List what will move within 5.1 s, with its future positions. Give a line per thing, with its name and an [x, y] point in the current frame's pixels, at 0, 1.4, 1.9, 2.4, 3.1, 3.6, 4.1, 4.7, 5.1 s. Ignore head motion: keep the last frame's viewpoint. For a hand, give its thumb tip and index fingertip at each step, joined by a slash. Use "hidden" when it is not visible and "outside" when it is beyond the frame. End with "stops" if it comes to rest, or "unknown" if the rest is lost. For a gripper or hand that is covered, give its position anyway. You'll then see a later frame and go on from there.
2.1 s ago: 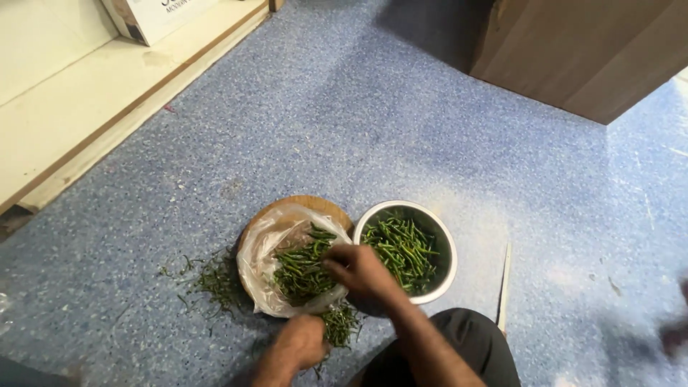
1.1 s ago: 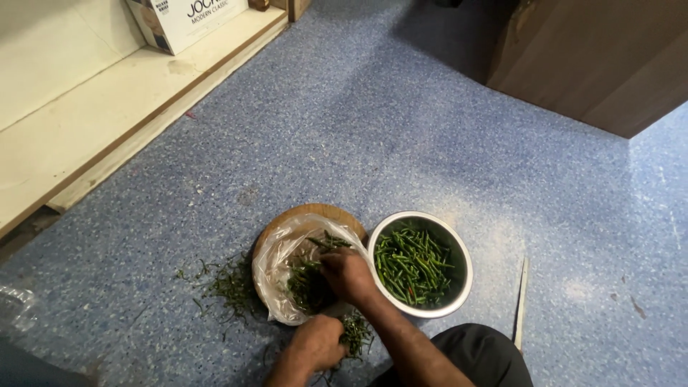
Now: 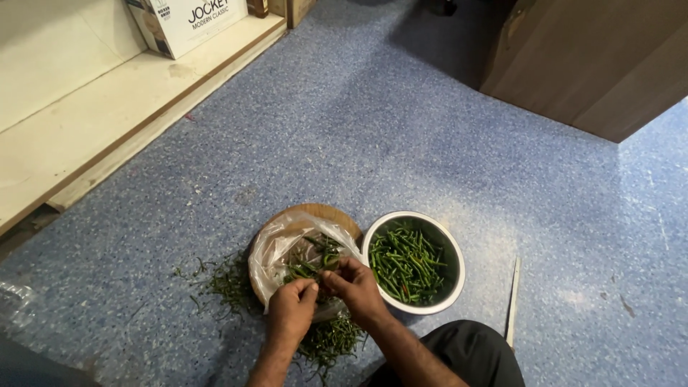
small bunch of green chilies: [326, 279] [342, 262] [402, 250] hidden hidden hidden hidden hidden hidden
left hand: [317, 285]/[316, 285] [317, 291]/[316, 287] [320, 343]/[325, 339] [328, 344]/[330, 341] [344, 340]/[336, 331] [310, 283]/[306, 269] [301, 277]/[300, 268] [315, 285]/[313, 278] [311, 286]/[310, 279]
right hand: [326, 274]/[327, 269] [346, 261]/[343, 257] [396, 258]/[403, 243] [321, 273]/[319, 268] [321, 262]/[317, 255] [329, 279]/[326, 273] [327, 285]/[321, 276] [333, 274]/[330, 259] [319, 298]/[314, 279]

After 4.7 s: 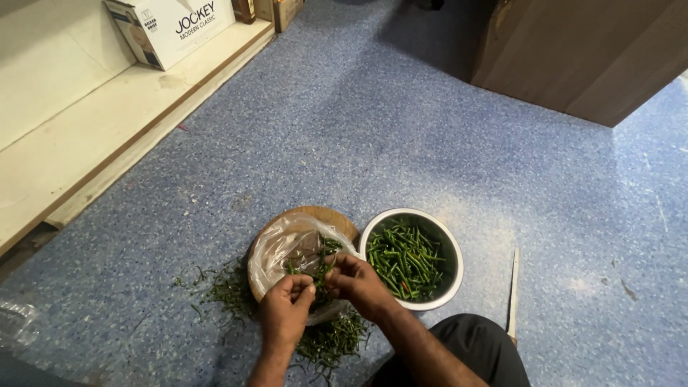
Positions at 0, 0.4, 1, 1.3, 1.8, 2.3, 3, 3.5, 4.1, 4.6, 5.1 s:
small bunch of green chilies: [321, 278] [313, 284] [308, 294] [308, 295] [341, 256] [405, 243] hidden hidden hidden hidden hidden
small bunch of green chilies: hidden hidden hidden hidden hidden hidden hidden [318, 264] [318, 281] [317, 282] [309, 285]
left hand: [313, 288]/[310, 281] [309, 289]/[308, 281] [306, 296]/[302, 289] [305, 294]/[299, 290] [311, 302]/[313, 295] [342, 341]/[340, 334] [328, 333]/[325, 323] [309, 299]/[305, 297] [303, 278]/[302, 273] [300, 282]/[298, 279] [309, 289]/[308, 287]
right hand: [330, 275]/[326, 261] [317, 300]/[311, 281] [316, 308]/[308, 297] [311, 303]/[305, 300] [345, 261]/[342, 256] [396, 248]/[402, 243] [318, 280]/[313, 256] [318, 273]/[320, 258] [321, 296]/[322, 284] [322, 293]/[319, 262] [323, 299]/[313, 280]

